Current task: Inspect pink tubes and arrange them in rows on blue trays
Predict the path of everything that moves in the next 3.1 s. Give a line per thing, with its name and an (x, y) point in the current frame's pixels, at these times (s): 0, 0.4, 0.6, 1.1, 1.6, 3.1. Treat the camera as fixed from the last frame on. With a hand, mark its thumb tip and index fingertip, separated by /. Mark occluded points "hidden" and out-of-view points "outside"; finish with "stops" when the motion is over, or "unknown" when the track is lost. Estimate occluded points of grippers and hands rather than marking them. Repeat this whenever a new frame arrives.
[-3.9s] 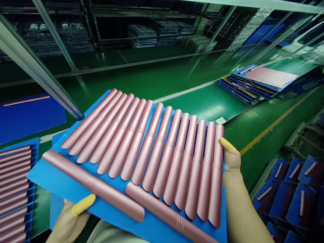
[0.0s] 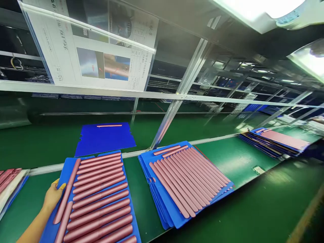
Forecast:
left hand: (67, 182)/(65, 178) (96, 197)/(97, 182) (138, 231)/(140, 208) (174, 229)/(181, 208) (185, 211)/(185, 201) (199, 196)/(202, 194)

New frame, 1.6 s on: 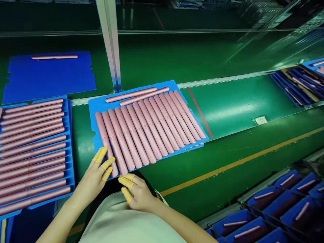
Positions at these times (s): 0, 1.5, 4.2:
blue tray of pink tubes: (146, 128) (146, 128) (140, 137)
left hand: (110, 168)/(115, 158) (139, 152)/(147, 150) (91, 133)/(84, 123)
right hand: (124, 189)/(117, 181) (159, 175)/(157, 168) (207, 137)/(206, 130)

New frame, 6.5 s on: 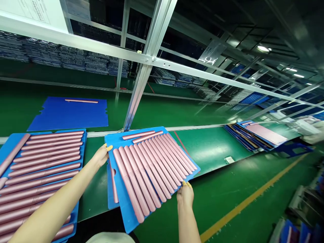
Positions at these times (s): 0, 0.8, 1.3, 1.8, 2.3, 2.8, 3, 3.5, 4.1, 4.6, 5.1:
blue tray of pink tubes: (149, 169) (153, 193) (142, 198) (137, 198) (148, 185) (149, 183) (149, 184) (147, 186) stops
pink tube: (139, 135) (129, 157) (117, 170) (109, 184) (117, 185) (118, 184) (118, 185) (120, 184) (115, 208) (114, 215) (106, 215)
pink tube: (148, 137) (143, 149) (131, 156) (122, 165) (124, 166) (123, 167) (123, 168) stops
left hand: (115, 144)/(115, 143) (96, 216)/(102, 197) outside/(82, 215) outside/(87, 239) outside/(114, 240) outside/(125, 241) outside/(122, 241) (120, 211)/(110, 197) (114, 230)/(111, 198) outside/(109, 219) outside/(103, 223)
right hand: (181, 179)/(184, 180) (196, 179)/(198, 176) (187, 175)/(189, 171) (176, 166)/(177, 163) (170, 152)/(171, 150) (167, 149)/(167, 147) (168, 151)/(165, 148) (156, 152)/(152, 148) (119, 176)/(115, 173) (121, 199)/(119, 206) outside/(116, 218)

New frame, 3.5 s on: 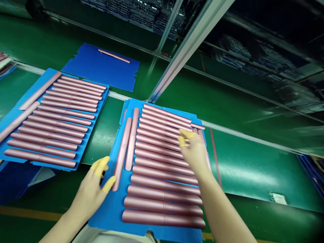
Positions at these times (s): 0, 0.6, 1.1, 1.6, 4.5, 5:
pink tube: (123, 151) (101, 175) (91, 188) (73, 184) hidden (108, 171)
pink tube: (133, 138) (133, 138) (133, 138) (133, 138) (100, 196) (129, 142)
left hand: (113, 176)/(109, 158) (88, 201)/(104, 161) outside/(88, 185) outside/(73, 188) unknown
right hand: (180, 137)/(177, 130) (121, 142)/(119, 136) (107, 173)/(104, 179) (52, 228)/(92, 194) (89, 203)/(131, 129) (128, 121)/(135, 109)

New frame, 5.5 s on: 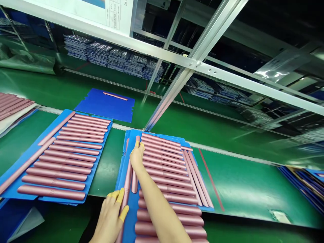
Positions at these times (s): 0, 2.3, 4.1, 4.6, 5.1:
blue tray of pink tubes: (157, 186) (177, 201) (177, 207) (178, 199) (183, 193)
pink tube: (126, 189) (141, 211) outside outside outside
pink tube: (136, 165) (143, 180) (140, 219) (144, 206) (149, 205)
left hand: (124, 203)/(124, 190) (142, 177)/(142, 174) (126, 202)/(130, 199) (144, 214)/(133, 190) (151, 217)/(145, 212)
right hand: (136, 151)/(137, 140) outside outside/(266, 240) (235, 207)/(229, 202) (222, 185)/(219, 181)

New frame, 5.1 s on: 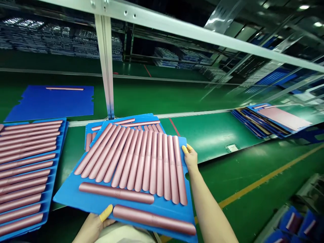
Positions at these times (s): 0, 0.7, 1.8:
blue tray of pink tubes: (137, 172) (130, 166) (132, 169)
pink tube: (154, 220) (149, 210) (148, 208)
left hand: (114, 207)/(113, 202) (116, 204)/(119, 206) (124, 209)/(127, 215)
right hand: (182, 145)/(181, 143) (130, 162)/(126, 160) (172, 155)/(172, 149)

